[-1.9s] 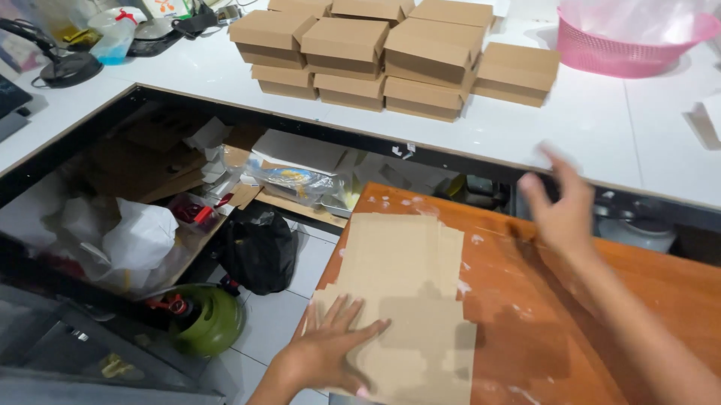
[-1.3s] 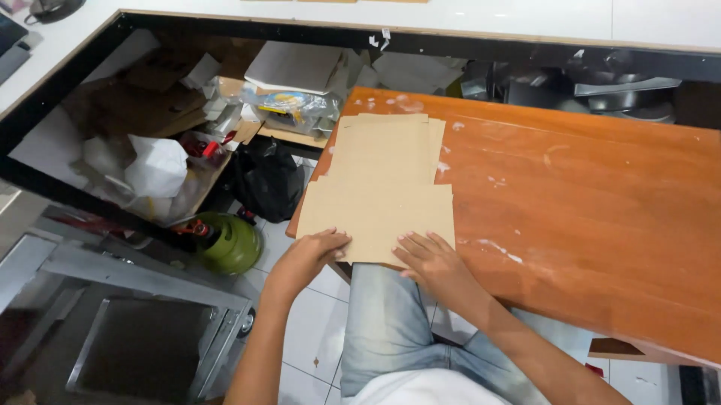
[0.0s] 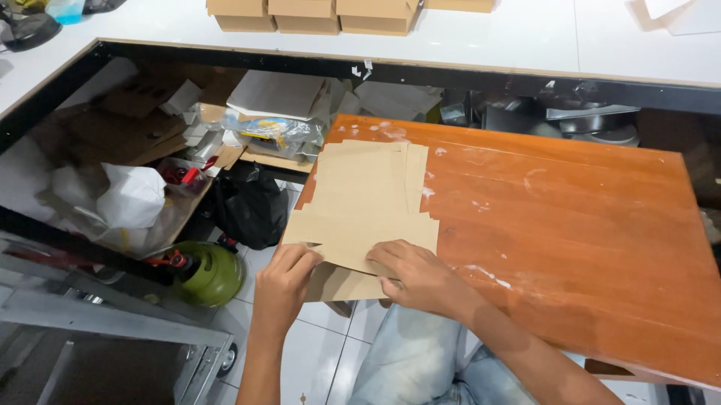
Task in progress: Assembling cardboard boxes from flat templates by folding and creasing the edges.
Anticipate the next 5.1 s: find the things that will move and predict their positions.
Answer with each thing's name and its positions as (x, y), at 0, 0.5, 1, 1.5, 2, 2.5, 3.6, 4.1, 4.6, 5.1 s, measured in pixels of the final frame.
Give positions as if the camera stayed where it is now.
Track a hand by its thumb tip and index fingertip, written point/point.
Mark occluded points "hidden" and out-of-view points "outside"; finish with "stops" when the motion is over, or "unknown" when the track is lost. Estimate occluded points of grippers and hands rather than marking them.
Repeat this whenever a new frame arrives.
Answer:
flat brown cardboard box template: (363, 211) (482, 213) (520, 224) (520, 222) (517, 221) (512, 214) (527, 221) (519, 216) stops
left hand: (301, 263)/(316, 264) (402, 268)/(422, 270) (471, 293)/(478, 265) (478, 288)/(478, 277) (472, 262)/(473, 263) (463, 250)/(465, 240) (454, 267)/(486, 259) (467, 249)/(476, 243) (477, 266)/(480, 227) (474, 258)/(482, 227)
right hand: (387, 278)/(372, 264) (527, 292)/(494, 266) (531, 313)/(533, 283) (546, 305)/(524, 289) (547, 288)/(550, 283) (545, 265)/(542, 243) (464, 298)/(471, 275) (481, 277)/(505, 278) (474, 273)/(502, 273) (485, 273)/(510, 281)

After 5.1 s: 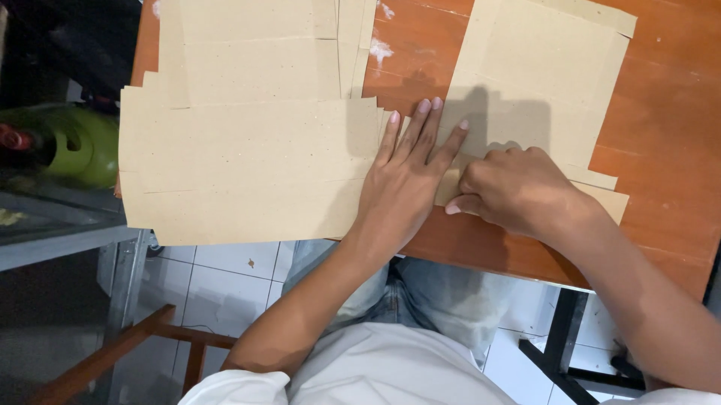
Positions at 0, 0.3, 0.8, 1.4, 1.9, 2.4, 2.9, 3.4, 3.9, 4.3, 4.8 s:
flat brown cardboard box template: (532, 113) (528, 112) (530, 112) (529, 118) (524, 121) (527, 122) (525, 123) (527, 122) (531, 126) (508, 181) (502, 151)
left hand: (445, 174)/(465, 124) (423, 161)/(463, 124) (401, 168)/(467, 122) (405, 166)/(466, 122) (445, 165)/(459, 129) (450, 163)/(469, 130) (443, 163)/(469, 127) (443, 162)/(472, 129) (464, 177)/(458, 160) (423, 189)/(469, 188) (398, 182)/(442, 169)
right hand: (456, 197)/(490, 209) (475, 212)/(499, 216) (510, 220)/(515, 224) (549, 231)/(569, 246) (442, 202)/(489, 214) (480, 217)/(516, 220) (526, 227)/(545, 241) (555, 234)/(586, 255) (507, 260)/(539, 172) (527, 271)/(510, 282) (596, 207)/(598, 202)

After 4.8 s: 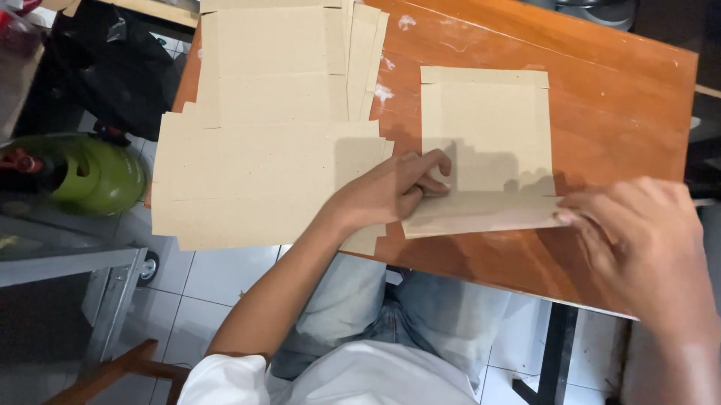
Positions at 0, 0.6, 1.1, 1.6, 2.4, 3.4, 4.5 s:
flat brown cardboard box template: (487, 169) (490, 132) (491, 155) (493, 159) (488, 157) stops
left hand: (402, 194)/(439, 183) (392, 125)/(400, 131) (429, 189)/(453, 168) (428, 180)/(443, 182) (439, 189)/(450, 167) (432, 186)/(435, 181) (440, 183)/(446, 176)
right hand: (563, 213)/(565, 210) (510, 106)/(520, 101) (513, 149)/(532, 99) (453, 205)/(456, 167) (428, 208)/(457, 218) (496, 226)/(550, 220) (429, 207)/(469, 217)

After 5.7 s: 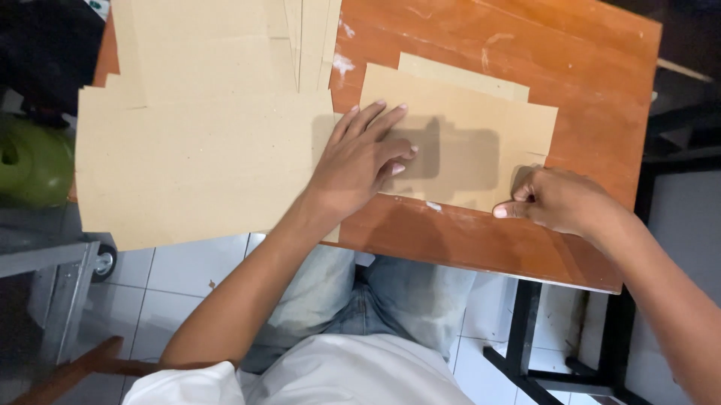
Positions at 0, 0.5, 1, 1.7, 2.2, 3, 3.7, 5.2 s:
flat brown cardboard box template: (456, 137) (458, 133) (447, 172) (449, 194) (445, 151) (441, 145) (444, 149) (450, 161)
left hand: (393, 160)/(403, 162) (401, 216)/(406, 179) (296, 169)/(313, 96) (431, 89)/(441, 51) (428, 48)/(423, 0) (415, 19)/outside (411, 29)/outside (427, 67)/(428, 25)
right hand: (496, 213)/(544, 209) (461, 164)/(466, 84) (506, 253)/(498, 242) (468, 286)/(417, 250) (443, 260)/(425, 203) (458, 42)/(470, 2) (480, 43)/(511, 13) (451, 69)/(455, 44)

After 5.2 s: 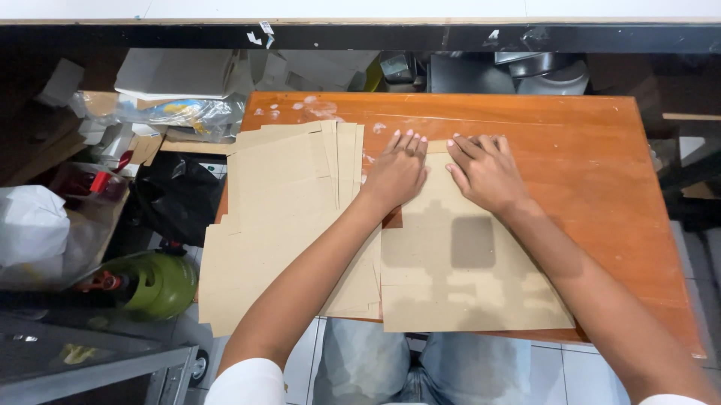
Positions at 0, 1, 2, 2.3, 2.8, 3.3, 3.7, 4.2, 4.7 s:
left hand: (430, 169)/(425, 142) (419, 171)/(409, 138) (427, 173)/(409, 145) (432, 173)/(409, 146) (430, 173)/(409, 145) (507, 172)/(478, 139) (437, 157)/(427, 142) (465, 176)/(455, 141) (436, 173)/(433, 149)
right hand: (448, 167)/(448, 150) (407, 173)/(414, 145) (417, 174)/(425, 143) (424, 170)/(433, 142) (465, 160)/(472, 138) (479, 160)/(479, 140) (480, 160)/(478, 141) (477, 160)/(475, 143) (493, 160)/(492, 146)

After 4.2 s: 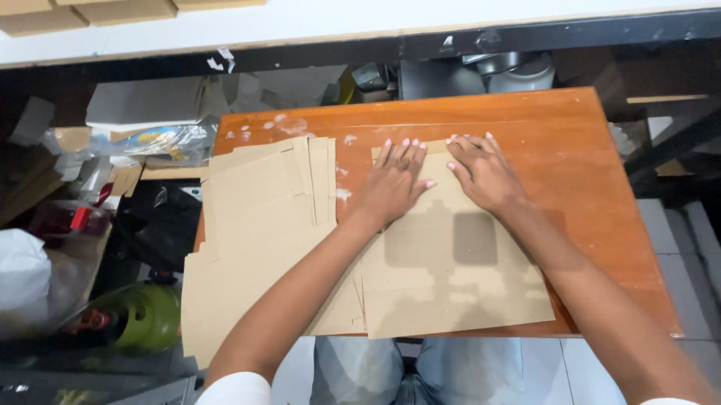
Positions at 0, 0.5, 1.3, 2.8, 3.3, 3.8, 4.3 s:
flat brown cardboard box template: (453, 236) (449, 238) (443, 232) (447, 250) stops
left hand: (436, 182)/(424, 148) (408, 182)/(403, 158) (422, 253)/(416, 208) (403, 224)/(379, 187) (405, 230)/(392, 195) (409, 229)/(390, 198) (456, 232)/(442, 195)
right hand: (447, 164)/(445, 148) (463, 162)/(462, 149) (441, 148)/(438, 139) (382, 233)/(392, 195) (388, 238)/(395, 193) (438, 206)/(437, 197) (464, 210)/(457, 190)

